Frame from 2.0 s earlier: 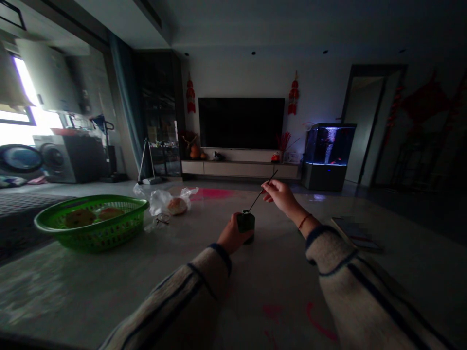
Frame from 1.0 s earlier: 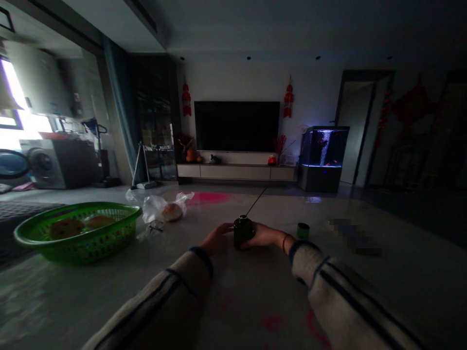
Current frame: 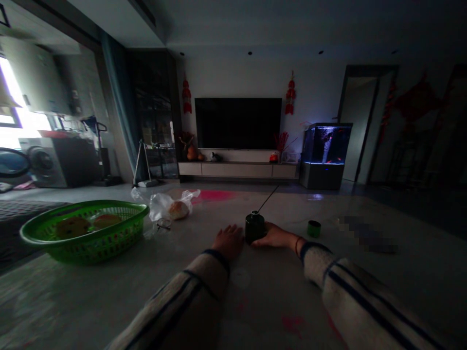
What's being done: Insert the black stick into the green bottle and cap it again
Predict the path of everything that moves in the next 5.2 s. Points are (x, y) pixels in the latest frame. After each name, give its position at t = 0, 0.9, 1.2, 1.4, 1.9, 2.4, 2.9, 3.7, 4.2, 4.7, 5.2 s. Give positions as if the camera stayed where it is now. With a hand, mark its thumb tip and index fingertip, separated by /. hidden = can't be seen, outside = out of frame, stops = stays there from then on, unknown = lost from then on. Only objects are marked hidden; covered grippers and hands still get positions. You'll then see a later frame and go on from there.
green glass bottle: (255, 227) (259, 219) (260, 218) (259, 218) (259, 213) (260, 211) stops
thin black stick: (268, 198) (269, 193) (270, 189) (267, 189) (268, 187) (270, 186) (271, 186) (265, 184) (257, 185) stops
right hand: (253, 246)/(250, 235) (258, 235)/(257, 224) (260, 231)/(258, 224) (260, 233)/(258, 224) (257, 227)/(257, 218) (257, 223)/(262, 211) (253, 205)/(266, 201) (255, 211)/(266, 202) (260, 217)/(262, 209) (262, 214)/(263, 206) (266, 218)/(266, 214)

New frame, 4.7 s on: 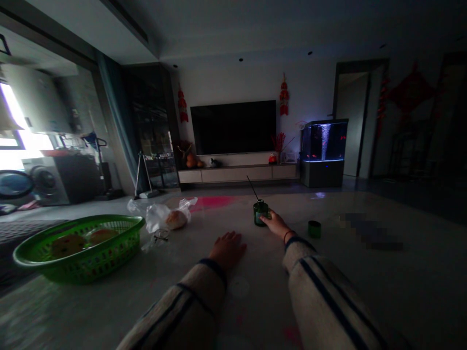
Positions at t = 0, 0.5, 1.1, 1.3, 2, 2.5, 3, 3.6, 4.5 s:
green glass bottle: (260, 214) (261, 213) (260, 214) (260, 214) (260, 214) (260, 214) (260, 215) (264, 229) (265, 228)
thin black stick: (252, 188) (252, 187) (252, 188) (252, 188) (252, 188) (252, 188) (252, 190) (253, 197) (290, 205)
left hand: (245, 245)/(242, 236) (244, 245)/(242, 237) (230, 233)/(232, 238) (230, 232)/(233, 235) (232, 241)/(241, 216) (236, 241)/(236, 214) (237, 243)/(238, 218) (239, 245)/(240, 222) (239, 244)/(240, 225)
right hand: (261, 218)/(262, 209) (266, 222)/(265, 217) (275, 209)/(271, 211) (263, 215)/(258, 214) (292, 220)/(273, 207) (278, 213)/(281, 196) (258, 205)/(260, 199) (262, 219)/(261, 213) (281, 182)/(282, 184)

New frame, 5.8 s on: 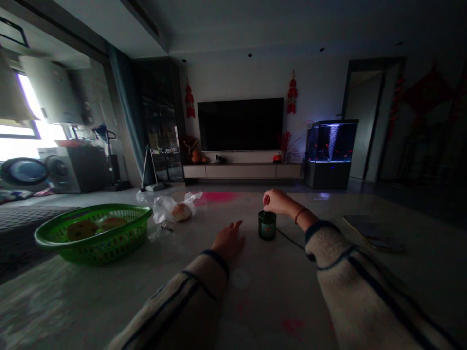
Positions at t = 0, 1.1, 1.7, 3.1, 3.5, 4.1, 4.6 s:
green glass bottle: (267, 225) (267, 225) (267, 225) hidden (268, 225) (253, 225) (239, 220)
shiny green bottle cap: hidden hidden (266, 204) hidden (268, 207) (253, 208) (239, 203)

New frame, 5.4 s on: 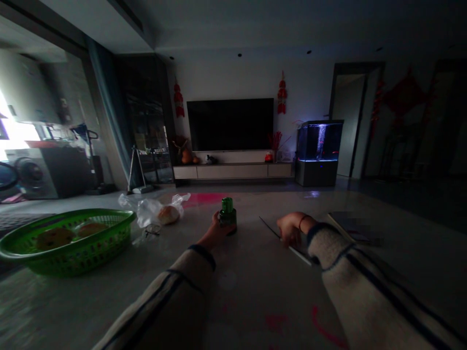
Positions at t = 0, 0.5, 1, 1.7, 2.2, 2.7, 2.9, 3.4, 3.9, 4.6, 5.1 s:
thin black stick: (278, 234) (271, 229) (267, 224) (261, 220) (263, 232) (265, 235) stops
thin white stick: (299, 255) (263, 234) (255, 234) (259, 225) (261, 231) (259, 226) (260, 225) (261, 231) stops
right hand: (288, 250)/(290, 246) (261, 229)/(264, 227) (253, 233)/(253, 228) (259, 230)/(261, 226) (265, 239)/(269, 240) (260, 232)/(266, 233) (262, 231)/(266, 231) (265, 215)/(265, 220) (257, 223)/(258, 228) (258, 198)/(263, 219) (250, 216)/(253, 223)

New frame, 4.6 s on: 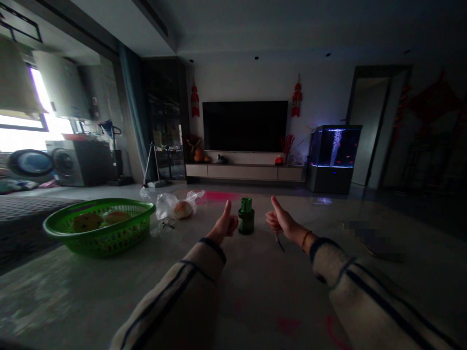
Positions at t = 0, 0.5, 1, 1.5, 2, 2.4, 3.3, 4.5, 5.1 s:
green glass bottle: (246, 222) (246, 221) (246, 220) (244, 219) (245, 232) (243, 241) (243, 240) (239, 246) (239, 245)
shiny green bottle cap: (246, 204) (246, 205) (246, 205) (243, 203) (243, 211) (241, 219) (249, 222) (250, 228) (250, 227)
left hand: (228, 201)/(233, 225) (252, 219)/(237, 209) (259, 215)/(242, 205) (255, 212)/(244, 210) (259, 224)/(246, 219) (258, 234)/(245, 227) (257, 242)/(246, 229) (252, 256)/(249, 232) (253, 255)/(247, 237)
right hand: (272, 199)/(276, 221) (263, 216)/(265, 224) (276, 211)/(274, 220) (275, 212)/(273, 221) (274, 213)/(273, 224) (274, 213)/(273, 224) (252, 219)/(253, 214) (256, 238)/(245, 225) (249, 232)/(250, 224)

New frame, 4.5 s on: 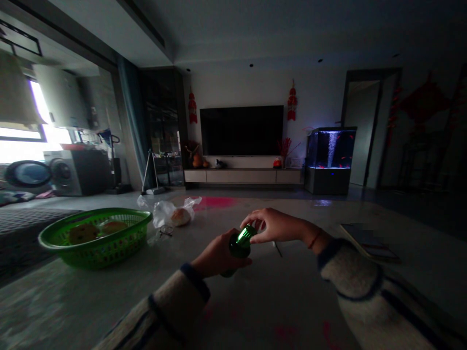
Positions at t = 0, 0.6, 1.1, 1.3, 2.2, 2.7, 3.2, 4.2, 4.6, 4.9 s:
right hand: (252, 244)/(241, 231) (245, 238)/(246, 230) (245, 242)/(244, 226) (247, 244)/(243, 224) (242, 240)/(239, 224) (244, 242)/(240, 223) (246, 239)/(243, 221) (253, 237)/(243, 215) (254, 240)/(242, 223) (248, 233)/(246, 226)

